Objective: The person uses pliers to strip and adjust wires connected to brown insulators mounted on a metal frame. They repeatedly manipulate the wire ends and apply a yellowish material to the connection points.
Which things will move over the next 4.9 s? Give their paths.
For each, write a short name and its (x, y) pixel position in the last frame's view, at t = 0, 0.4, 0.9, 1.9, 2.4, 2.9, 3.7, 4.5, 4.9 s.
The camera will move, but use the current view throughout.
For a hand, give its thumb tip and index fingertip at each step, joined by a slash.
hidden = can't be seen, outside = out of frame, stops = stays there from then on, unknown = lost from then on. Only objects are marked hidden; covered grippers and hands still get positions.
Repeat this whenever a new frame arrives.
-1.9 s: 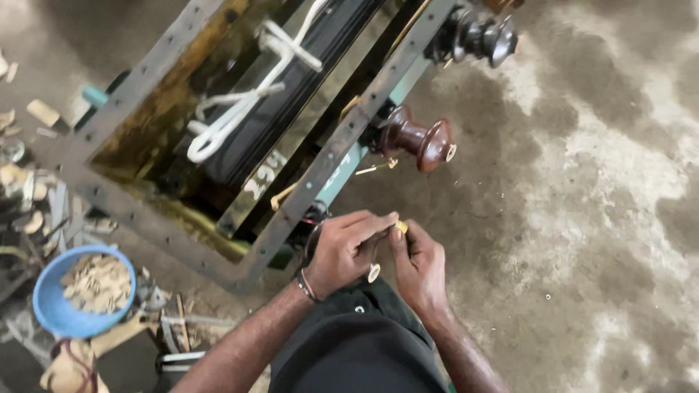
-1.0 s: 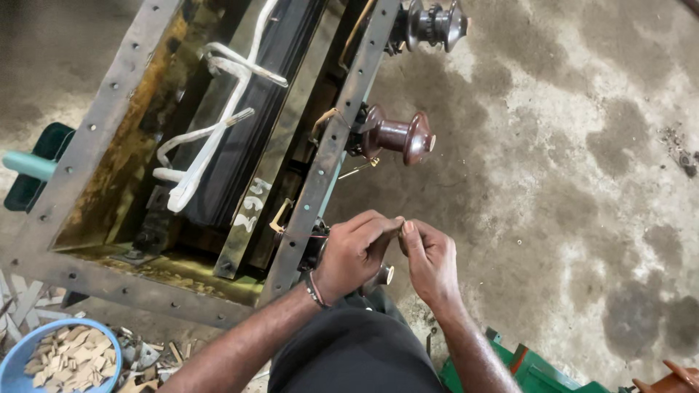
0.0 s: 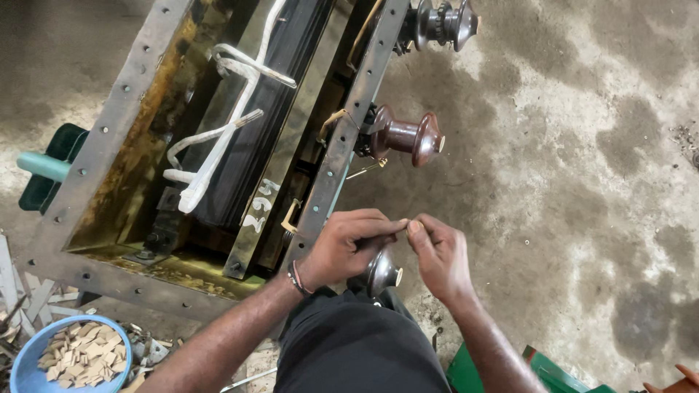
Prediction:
brass threaded terminal rod with copper wire: (415, 227) (409, 220) (404, 236) (390, 242) (389, 241) (376, 231) (362, 198) (375, 228) (374, 231)
left hand: (388, 240)/(405, 223) (385, 232)/(395, 214) (387, 234)/(396, 218) (372, 230)/(379, 220) (366, 228)/(374, 220) (357, 210)/(359, 202) (342, 204)/(351, 197) (339, 204)/(350, 196) (339, 204)/(353, 192)
right hand: (411, 225)/(409, 244) (404, 219)/(402, 228) (409, 221)/(402, 245) (390, 215)/(385, 246) (384, 216)/(374, 236) (376, 197)/(365, 223) (365, 183)/(361, 202) (373, 184)/(362, 209) (369, 182)/(362, 208)

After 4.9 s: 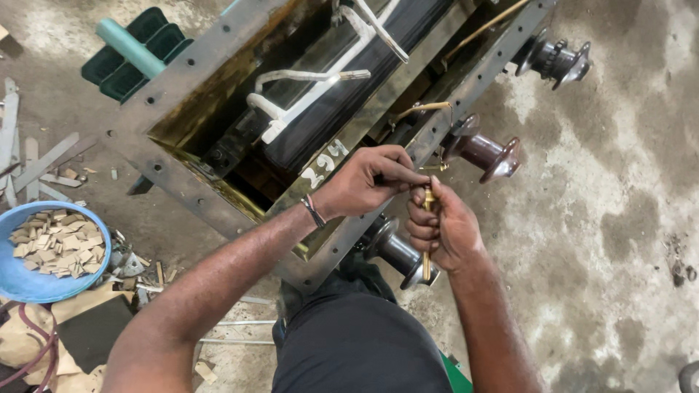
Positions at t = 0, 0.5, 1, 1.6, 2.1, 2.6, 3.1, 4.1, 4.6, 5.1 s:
brass threaded terminal rod with copper wire: (427, 224) (421, 229) (420, 226) (418, 213) (413, 221) (414, 214) (411, 213) (404, 226) stops
left hand: (402, 188)/(426, 181) (404, 190)/(421, 186) (404, 186)/(417, 182) (398, 187)/(415, 181) (397, 186)/(409, 184) (393, 187)/(409, 184) (396, 181)/(403, 180) (392, 180)/(400, 178) stops
right hand: (435, 178)/(421, 199) (433, 178)/(416, 200) (429, 177)/(415, 198) (430, 176)/(414, 194) (428, 178)/(411, 199) (421, 181)/(409, 199) (420, 175)/(405, 193) (412, 178)/(401, 197) stops

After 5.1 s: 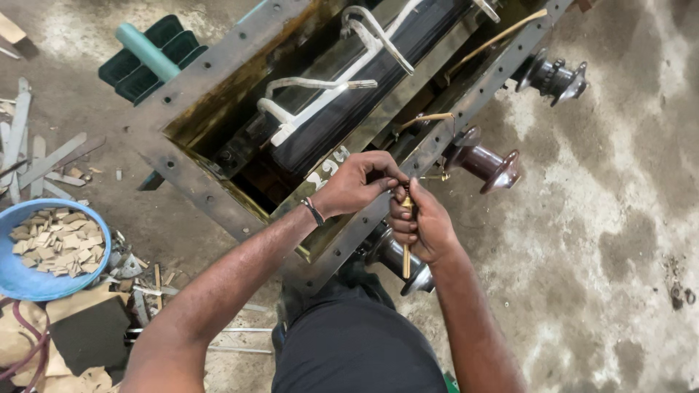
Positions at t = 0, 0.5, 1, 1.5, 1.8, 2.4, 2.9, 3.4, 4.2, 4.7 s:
brass threaded terminal rod with copper wire: (406, 227) (407, 227) (404, 226) (401, 230) (401, 204) (397, 221) (383, 226) (355, 201) (352, 186) (355, 191)
paper-wrapped lead wire: hidden hidden hidden hidden hidden hidden (359, 174) (396, 177) (376, 160) (375, 159)
left hand: (395, 182)/(403, 182) (393, 181)/(401, 181) (390, 179)/(398, 179) (394, 178)/(397, 177) (391, 181)/(394, 180) (393, 177)/(396, 177) (379, 174)/(371, 161) (373, 202)/(344, 178) (364, 184)/(353, 176) (353, 205)/(350, 201)
right hand: (415, 178)/(404, 196) (413, 177)/(402, 195) (413, 176)/(401, 195) (410, 176)/(402, 195) (414, 177)/(400, 193) (409, 174)/(398, 192) (406, 179)/(388, 186) (379, 180)/(368, 164) (385, 160)/(392, 163) (380, 161)/(400, 156)

